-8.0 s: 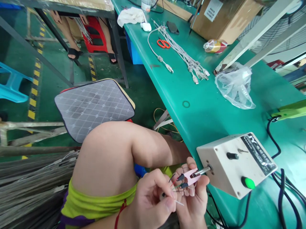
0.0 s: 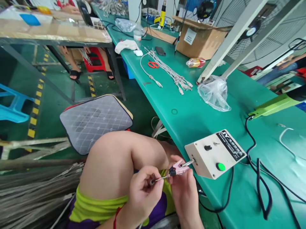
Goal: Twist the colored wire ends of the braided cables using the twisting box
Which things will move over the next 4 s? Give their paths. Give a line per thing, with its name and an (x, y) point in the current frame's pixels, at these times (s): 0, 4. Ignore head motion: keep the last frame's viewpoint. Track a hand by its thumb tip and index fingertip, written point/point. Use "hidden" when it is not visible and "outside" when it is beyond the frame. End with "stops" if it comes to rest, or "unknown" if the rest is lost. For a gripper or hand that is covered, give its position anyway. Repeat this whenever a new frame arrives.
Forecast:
left hand: (165, 177)/(160, 183) (159, 177)/(159, 183)
right hand: (188, 167)/(173, 165) (186, 171)/(175, 182)

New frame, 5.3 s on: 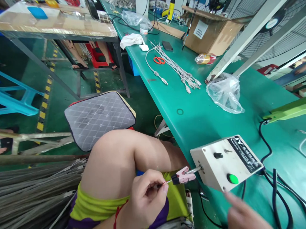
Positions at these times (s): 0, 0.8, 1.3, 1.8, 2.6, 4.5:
grey braided cable: (158, 186) (163, 205) (169, 204) (163, 207) (161, 185) (156, 187)
left hand: (162, 182)/(164, 190) (166, 203)/(165, 208) (171, 206)/(174, 208) (170, 201)/(170, 210) (162, 180)/(167, 184) (161, 188)/(162, 195)

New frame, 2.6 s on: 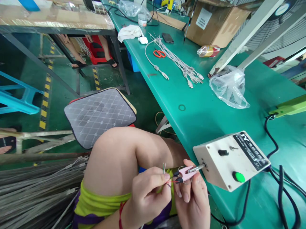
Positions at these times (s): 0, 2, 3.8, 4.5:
grey braided cable: (164, 183) (159, 185) (154, 188) (153, 187)
left hand: (164, 177)/(169, 182) (163, 186)/(165, 193) (161, 187)/(162, 189) (159, 185)/(159, 187)
right hand: (197, 171)/(185, 161) (197, 170)/(181, 174) (157, 212)/(153, 224) (150, 194)/(151, 204)

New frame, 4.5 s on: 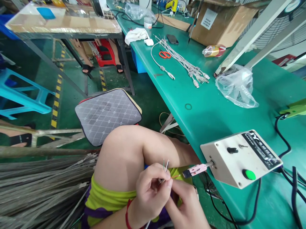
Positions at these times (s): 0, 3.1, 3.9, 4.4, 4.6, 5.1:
grey braided cable: (162, 181) (123, 203) (92, 182) stops
grey braided cable: hidden hidden (182, 217) (176, 182) (179, 203) (175, 200)
right hand: (159, 189)/(159, 199) outside/(92, 219) (111, 194)/(101, 181) unknown

